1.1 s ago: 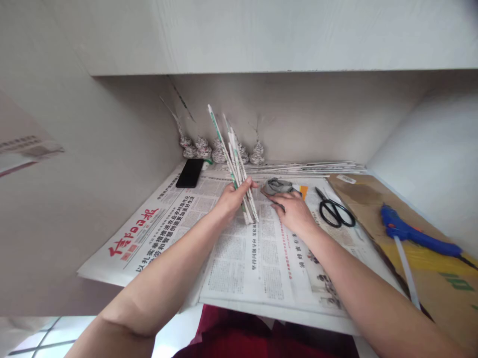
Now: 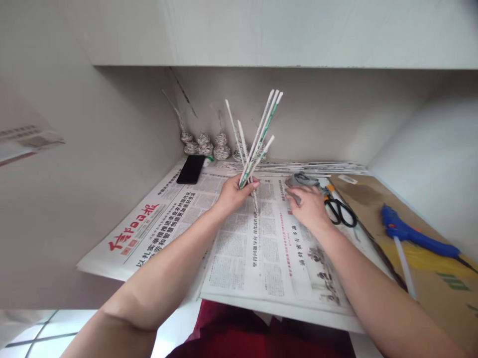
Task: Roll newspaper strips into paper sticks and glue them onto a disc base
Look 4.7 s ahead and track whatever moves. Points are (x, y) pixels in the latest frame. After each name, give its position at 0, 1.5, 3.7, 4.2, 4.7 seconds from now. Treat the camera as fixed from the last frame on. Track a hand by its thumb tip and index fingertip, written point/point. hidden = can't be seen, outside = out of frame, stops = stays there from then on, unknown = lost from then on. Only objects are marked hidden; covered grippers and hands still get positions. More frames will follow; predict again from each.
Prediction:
bundle of rolled newspaper sticks: (250, 161) (248, 158) (270, 164) (273, 164) (276, 167)
crumpled gray cloth: (303, 181) (358, 178) (352, 188) stops
blue hot glue gun: (407, 232) (407, 232) (404, 231) (333, 246) (273, 230)
cardboard disc base with orange tape: (317, 190) (268, 214) stops
left hand: (259, 183)/(256, 183) (259, 179)/(255, 181) (269, 194)/(262, 193) (270, 195)/(266, 193) (268, 194)/(267, 192)
right hand: (290, 195)/(286, 191) (348, 179)/(368, 173) (411, 243)/(409, 231) (336, 254)/(334, 238) (285, 242)/(287, 242)

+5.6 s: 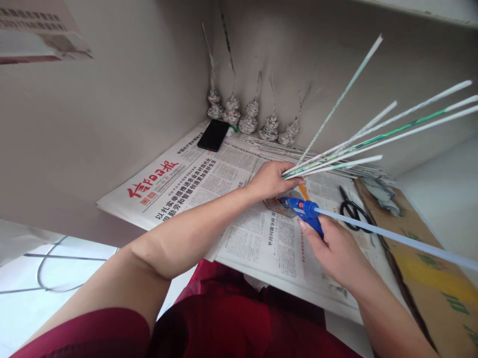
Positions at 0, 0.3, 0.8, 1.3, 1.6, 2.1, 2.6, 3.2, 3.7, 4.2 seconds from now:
bundle of rolled newspaper sticks: (329, 157) (326, 153) (315, 137) (300, 143) (281, 148) (277, 163) (275, 167) (289, 174) (296, 167) (304, 173)
blue hot glue gun: (305, 210) (304, 210) (306, 212) (309, 211) (309, 211) (309, 210) (313, 217) (339, 201) (338, 198) (332, 201)
rolled newspaper stick: hidden (356, 197) (329, 218) stops
left hand: (304, 182)/(300, 181) (303, 178)/(295, 178) (299, 179)/(290, 181) (299, 162)/(289, 174) (287, 154)/(284, 171) (282, 170)/(280, 183) (283, 171)/(283, 181) (303, 175)/(304, 184) (307, 173)/(306, 182) (317, 175)/(315, 185)
right hand: (304, 223)/(304, 222) (302, 222)/(303, 219) (303, 224)/(302, 222) (305, 224)/(304, 223) (305, 223)/(305, 222) (306, 222)/(307, 224) (316, 228)/(313, 223) (323, 209)/(322, 207) (310, 202)/(316, 201) (305, 206)/(306, 204)

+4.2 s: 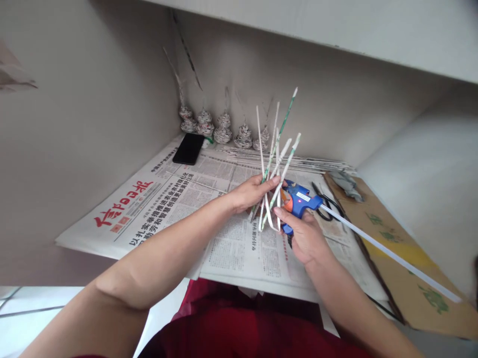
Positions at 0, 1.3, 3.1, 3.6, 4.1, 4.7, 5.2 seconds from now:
bundle of rolled newspaper sticks: (273, 177) (251, 148) (269, 151) (265, 152) (267, 155) (267, 154) (239, 149)
blue hot glue gun: (300, 200) (321, 210) (286, 204) (283, 206) (289, 207) (288, 210) (286, 210)
rolled newspaper stick: hidden (274, 211) (251, 209) stops
left hand: (283, 178)/(285, 187) (263, 168)/(258, 170) (264, 180)/(261, 179) (265, 181)/(261, 180) (265, 181)/(262, 179) (266, 181)/(263, 180) (246, 154)/(250, 165)
right hand: (278, 208)/(281, 205) (286, 218)/(297, 210) (265, 219)/(272, 209) (263, 220)/(271, 208) (273, 222)/(275, 212) (282, 221)/(283, 227) (278, 221)/(289, 230)

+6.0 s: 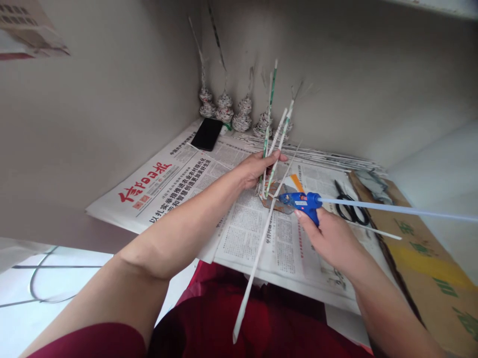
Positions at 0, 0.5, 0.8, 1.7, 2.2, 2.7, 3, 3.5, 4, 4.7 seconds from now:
bundle of rolled newspaper sticks: (272, 149) (264, 151) (262, 159) (275, 155) (287, 159) (286, 147) (307, 148) (321, 156) (281, 141) (279, 146)
blue hot glue gun: (305, 202) (304, 203) (305, 200) (337, 190) (331, 190) (348, 191) (341, 191) (338, 186) (360, 193) (348, 191)
left hand: (284, 150)/(285, 161) (278, 152)/(279, 162) (276, 155)/(278, 162) (294, 155)/(294, 163) (309, 169)/(310, 178) (304, 162)/(302, 162) (321, 182)/(312, 172) (330, 197)/(323, 186) (290, 163)/(289, 162) (287, 168)/(285, 166)
right hand: (300, 213)/(306, 223) (299, 212)/(306, 220) (299, 210)/(309, 220) (315, 199)/(318, 197) (306, 200)/(311, 196) (317, 197)/(324, 191) (307, 198)/(314, 190) (306, 191)/(311, 189) (322, 194)/(333, 191) (311, 194)/(323, 191)

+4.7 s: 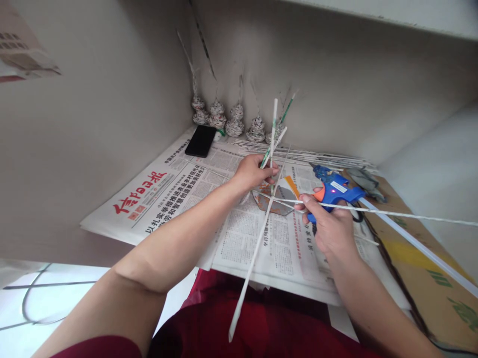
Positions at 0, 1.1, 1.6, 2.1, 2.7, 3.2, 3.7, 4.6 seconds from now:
blue hot glue gun: (338, 190) hidden hidden (353, 231) (303, 206) stops
rolled newspaper stick: (288, 201) hidden (273, 200) stops
left hand: (279, 171)/(277, 169) (275, 175)/(273, 172) (273, 175)/(271, 172) stops

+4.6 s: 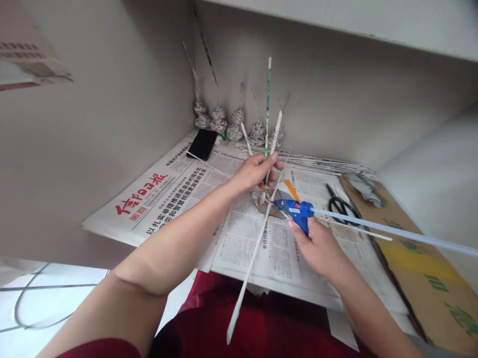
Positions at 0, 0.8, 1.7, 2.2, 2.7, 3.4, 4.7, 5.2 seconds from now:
bundle of rolled newspaper sticks: (270, 149) (277, 150) (274, 157) (264, 152) (276, 153) (286, 159) (253, 199) (252, 203)
blue hot glue gun: (298, 211) (298, 212) (298, 210) (302, 210) (300, 213) (301, 214) (289, 220) (297, 214)
left hand: (280, 153)/(283, 168) (281, 171)/(281, 168) (286, 176)/(281, 180) (277, 173)/(271, 177) (283, 174)/(276, 180) (288, 181)/(281, 186) (267, 205)/(270, 198) (268, 201)/(270, 198)
right hand: (292, 221)/(294, 221) (292, 221)/(292, 218) (292, 220)/(295, 224) (295, 220)/(296, 224) (293, 224)/(296, 225) (294, 225)/(296, 225) (288, 232)/(289, 226) (293, 225)/(298, 232)

